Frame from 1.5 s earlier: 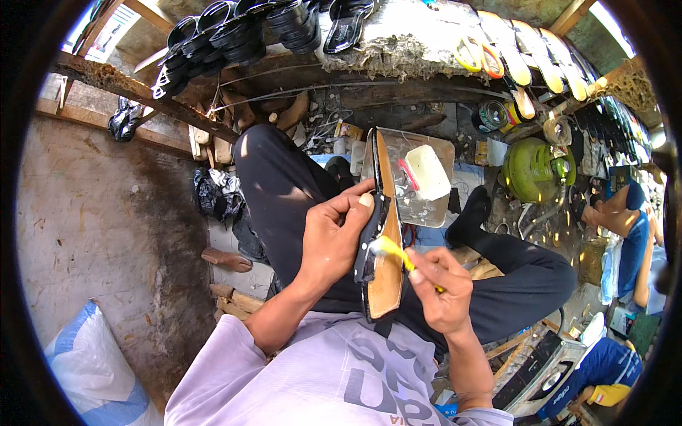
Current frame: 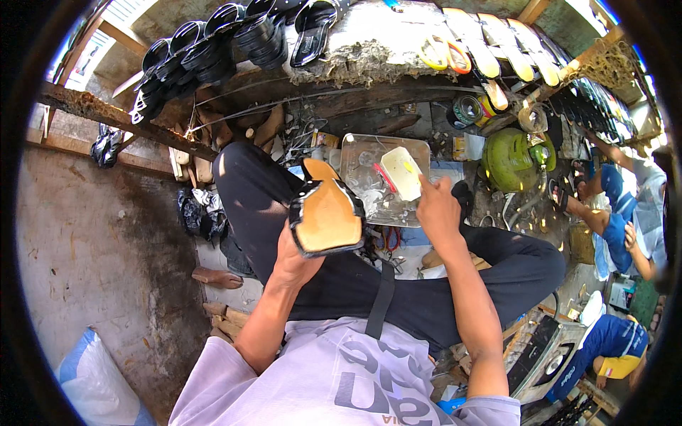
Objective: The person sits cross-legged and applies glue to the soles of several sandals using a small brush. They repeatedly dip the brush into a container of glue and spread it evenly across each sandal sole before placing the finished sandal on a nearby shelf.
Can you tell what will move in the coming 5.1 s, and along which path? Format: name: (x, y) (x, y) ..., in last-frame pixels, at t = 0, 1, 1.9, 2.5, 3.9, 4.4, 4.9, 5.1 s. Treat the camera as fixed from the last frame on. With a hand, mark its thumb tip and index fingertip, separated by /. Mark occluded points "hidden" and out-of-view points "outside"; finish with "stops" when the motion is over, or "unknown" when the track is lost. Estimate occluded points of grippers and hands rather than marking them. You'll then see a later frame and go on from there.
yellow glue brush: (415, 173) (355, 237) (358, 242) (357, 252) (429, 170) (474, 166) (483, 106) (483, 107)
black studded sandal with tan sole: (326, 211) (339, 194) (350, 232) (356, 254) (349, 208) (434, 130) (462, 83) (463, 86)
left hand: (312, 246)/(321, 195) (366, 204)/(296, 155) (369, 237)/(380, 200) (367, 239)/(384, 226) (320, 206)/(319, 167) (318, 167)/(348, 164) (335, 176)/(358, 175) (340, 177)/(360, 177)
right hand: (426, 193)/(423, 180) (369, 257)/(360, 233) (382, 258)/(367, 236) (392, 255)/(367, 242) (427, 192)/(433, 172) (462, 169)/(452, 162) (467, 94)/(468, 92) (466, 99)/(465, 98)

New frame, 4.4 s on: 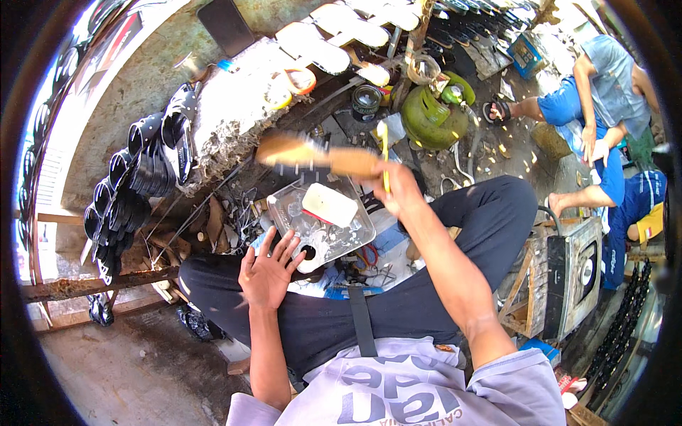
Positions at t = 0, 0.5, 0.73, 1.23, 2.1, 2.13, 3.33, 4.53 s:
yellow glue brush: (385, 158) (371, 90) (373, 90) (376, 91) (394, 82) (391, 80) (420, 109) (345, 205)
black studded sandal with tan sole: (320, 158) (337, 85) (341, 86) (345, 91) stops
black studded sandal with tan sole: (179, 128) (179, 128) (179, 128) (179, 128) (179, 128) (179, 128) (179, 128) (190, 271)
left hand: (250, 248)/(275, 228) (269, 245)/(291, 230) (273, 244)/(294, 230) (276, 247)/(294, 232) (178, 213)/(186, 197) (182, 218)/(190, 203) (147, 146)/(146, 153) (177, 275)/(180, 252)
right hand: (374, 168)/(363, 167) (349, 90)/(351, 87) (352, 95)/(353, 94) (358, 99)/(361, 103) (386, 92)/(390, 98) (384, 90)/(389, 95) (423, 120)/(418, 122) (360, 220)/(352, 207)

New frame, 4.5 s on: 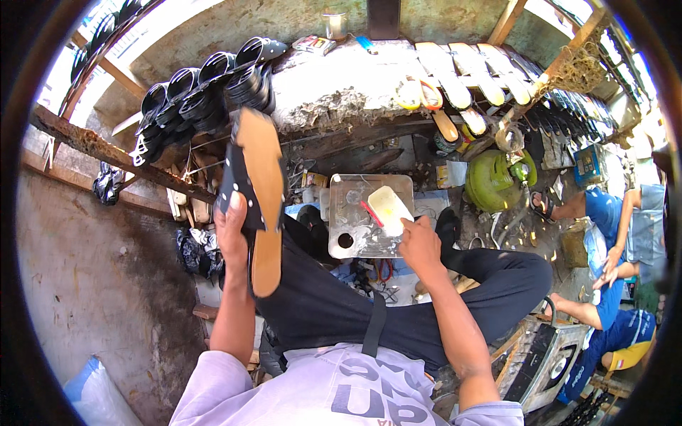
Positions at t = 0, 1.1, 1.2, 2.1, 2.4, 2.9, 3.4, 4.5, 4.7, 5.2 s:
yellow glue brush: (399, 216) (354, 272) (351, 280) (356, 284) (360, 283) (341, 296) (393, 212) (344, 268) (337, 286) (344, 302)
black studded sandal with tan sole: (257, 197) (334, 278) (332, 279) (336, 280) (338, 282) (338, 270) (307, 252) (345, 225) (340, 227) (357, 261)
left hand: (240, 193)/(250, 174) (308, 246)/(348, 245) (306, 243)/(345, 242) (304, 244)/(347, 244) (315, 247)/(353, 249) (318, 239)/(347, 231) (284, 238)/(308, 224) (290, 224)/(330, 200) (289, 220)/(330, 199) (331, 232)/(363, 232)
right hand: (405, 235)/(403, 221) (376, 286)/(364, 272) (375, 295)/(361, 281) (378, 306)/(369, 290) (383, 302)/(379, 286) (363, 315)/(353, 300) (403, 228)/(399, 212) (362, 294)/(354, 272) (362, 307)/(348, 290) (372, 307)/(353, 294)

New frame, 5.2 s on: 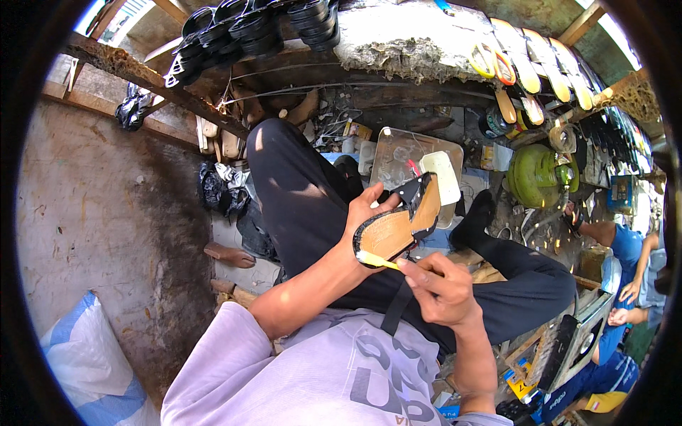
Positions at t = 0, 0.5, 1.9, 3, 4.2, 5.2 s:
yellow glue brush: (384, 263) (450, 201) (417, 222) (431, 223) (448, 204) (419, 245)
black studded sandal with tan sole: (399, 222) (373, 199) (398, 235) (400, 244) (377, 221) (406, 237)
left hand: (379, 184)/(412, 191) (364, 198)/(380, 191) (377, 215)/(383, 233) (367, 238)/(365, 254) (346, 224)/(364, 184) (382, 228)/(391, 195)
right hand: (411, 274)/(399, 256) (452, 215)/(448, 200) (435, 249)/(431, 222) (445, 253)/(448, 223) (447, 212)/(446, 197) (435, 268)/(436, 249)

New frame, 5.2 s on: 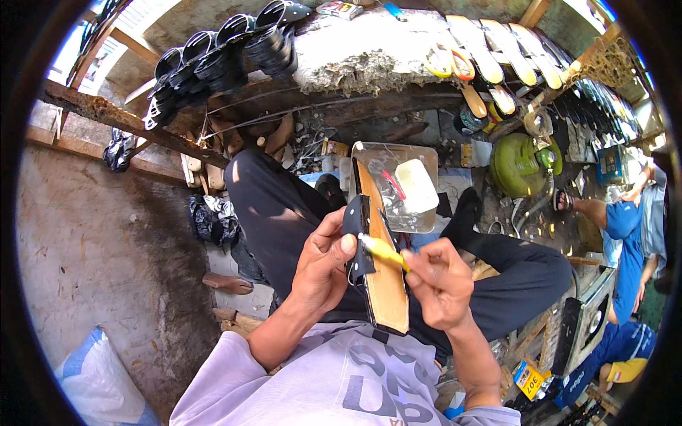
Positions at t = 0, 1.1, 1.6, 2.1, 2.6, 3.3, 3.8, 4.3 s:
yellow glue brush: (390, 255) (395, 259) (417, 180) (415, 219) (353, 255) (365, 253) (367, 238) (363, 237)
black studded sandal with tan sole: (376, 248) (376, 256) (335, 245) (332, 201) (351, 210) (373, 231) (377, 237) (375, 258)
left hand: (349, 243)/(358, 210) (352, 265)/(365, 220) (294, 252)/(326, 219) (325, 196)/(306, 164) (368, 209)/(321, 162) (383, 227)/(390, 186) (386, 230)/(403, 212) (387, 218)/(403, 228)
right hand: (411, 274)/(406, 256) (406, 270)/(398, 246) (426, 201)/(422, 184) (422, 228)/(408, 217) (376, 267)/(364, 245) (387, 267)/(372, 248) (393, 251)/(376, 230) (400, 251)/(377, 232)

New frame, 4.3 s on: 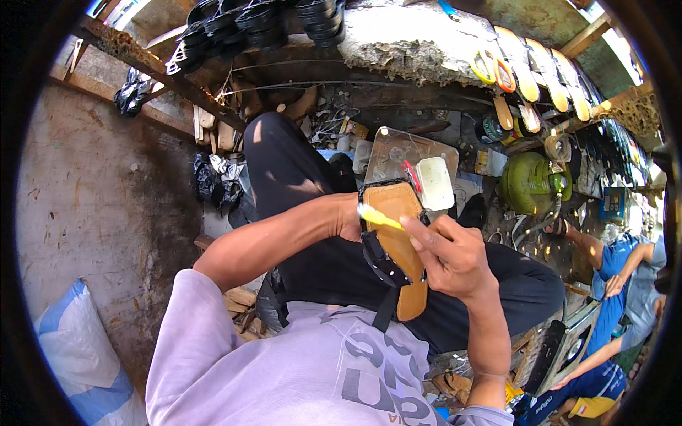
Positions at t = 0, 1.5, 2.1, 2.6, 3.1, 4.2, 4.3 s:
yellow glue brush: (388, 222) (452, 210) (499, 139) (483, 111) (482, 125) (485, 97) (485, 97)
black studded sandal with tan sole: (394, 245) (379, 196) (475, 115) (465, 92) (466, 94) (465, 82) (465, 81)
left hand: (412, 207)/(424, 220) (353, 160)/(379, 163) (352, 150)/(379, 155) (361, 160)/(381, 160) (346, 102)/(367, 84) (311, 135)/(320, 121) (311, 135)/(320, 121)
right hand: (420, 242)/(405, 219) (445, 222)/(438, 213) (478, 143)/(477, 140) (465, 108)/(463, 104) (468, 124)/(461, 126) (468, 96)/(466, 95) (468, 96)/(466, 94)

